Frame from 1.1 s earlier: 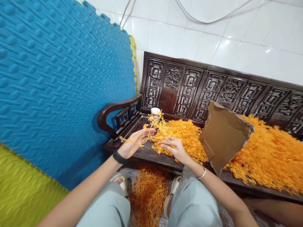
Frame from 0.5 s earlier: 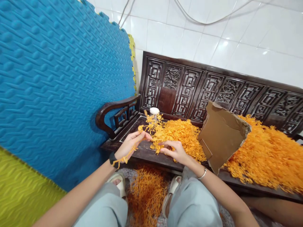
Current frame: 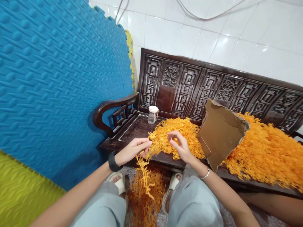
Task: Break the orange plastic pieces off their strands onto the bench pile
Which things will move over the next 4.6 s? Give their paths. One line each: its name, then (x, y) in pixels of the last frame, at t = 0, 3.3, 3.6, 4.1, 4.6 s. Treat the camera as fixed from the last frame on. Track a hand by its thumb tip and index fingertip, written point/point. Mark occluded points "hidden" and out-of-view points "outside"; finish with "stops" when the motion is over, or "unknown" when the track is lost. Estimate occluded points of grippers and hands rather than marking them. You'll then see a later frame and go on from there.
orange plastic branched strand: (143, 164) (134, 170) (136, 171) (140, 172) (139, 173)
left hand: (153, 143)/(146, 153) (147, 160)/(139, 170) (149, 162)/(140, 171) (154, 162)/(146, 171) (151, 167)/(142, 175)
right hand: (170, 141)/(167, 136) (196, 142)/(193, 139) (194, 134)/(193, 130) (156, 165)/(159, 162) (164, 166)/(168, 167)

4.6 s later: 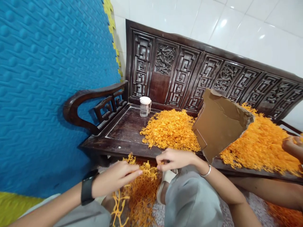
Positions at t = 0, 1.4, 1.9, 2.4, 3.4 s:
orange plastic branched strand: (127, 182) (143, 183) (141, 176) (140, 169) (142, 173)
left hand: (142, 173)/(131, 183) (159, 183)/(149, 187) unknown
right hand: (159, 169)/(163, 170) (179, 172)/(185, 176) (197, 140)/(197, 144) (193, 140)/(193, 140) (159, 152)/(154, 152)

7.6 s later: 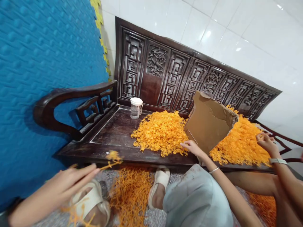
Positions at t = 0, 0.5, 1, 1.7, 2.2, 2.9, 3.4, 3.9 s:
orange plastic branched strand: hidden (104, 184) (111, 182) (120, 180) (119, 182) (117, 187) (135, 178) (129, 184)
right hand: (180, 143)/(184, 149) (186, 140)/(186, 140) (183, 138)/(183, 137) (154, 176)/(144, 178) (136, 196)/(132, 189) (116, 198)/(106, 191) (152, 185)/(156, 188) (159, 184)/(157, 196)

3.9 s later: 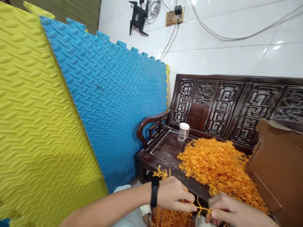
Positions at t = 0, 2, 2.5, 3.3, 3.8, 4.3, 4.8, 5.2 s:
orange plastic branched strand: (180, 194) hidden (178, 182) (183, 186) (185, 186) (173, 178) (176, 185) (177, 184)
right hand: (209, 211)/outside (248, 169)/(251, 167) (246, 170)/(245, 170) (224, 176)/(219, 167) (210, 190)/(211, 190) (213, 183)/(217, 187) (212, 188)/(219, 194) (256, 176)/(255, 179)

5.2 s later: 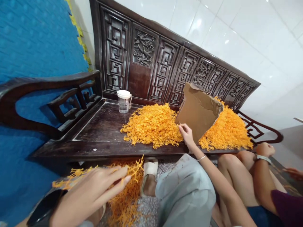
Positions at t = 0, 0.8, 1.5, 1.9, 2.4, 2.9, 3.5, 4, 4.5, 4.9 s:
orange plastic branched strand: (113, 169) (116, 165) (124, 164) (118, 170) (118, 137) (116, 143) (130, 137) (124, 128) (127, 122) (125, 131)
right hand: (180, 127)/(179, 129) (174, 120)/(175, 119) (182, 118)/(180, 114) (150, 148)/(143, 141) (148, 127)/(137, 142) (138, 113)/(124, 134) (134, 127)/(131, 125) (139, 129)/(142, 125) (134, 135)/(133, 129) (137, 135)/(137, 131)

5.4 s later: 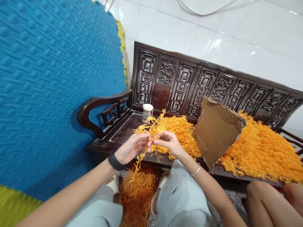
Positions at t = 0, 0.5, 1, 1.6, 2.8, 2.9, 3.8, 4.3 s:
orange plastic branched strand: (147, 137) (147, 139) (148, 140) (147, 141) (133, 168) (132, 170) (119, 149) (125, 148)
left hand: (152, 134)/(150, 140) (150, 131)/(142, 144) (151, 134)/(140, 146) (147, 136)/(137, 146) (148, 156)/(132, 163) (146, 156)/(130, 164) (126, 149)/(116, 158) (133, 146)/(126, 156)
right hand: (154, 143)/(155, 139) (155, 142)/(153, 142) (155, 145)/(154, 145) (155, 146)/(154, 144) (164, 156)/(163, 157) (165, 158)/(164, 160) (179, 137)/(177, 138) (190, 137)/(191, 136)

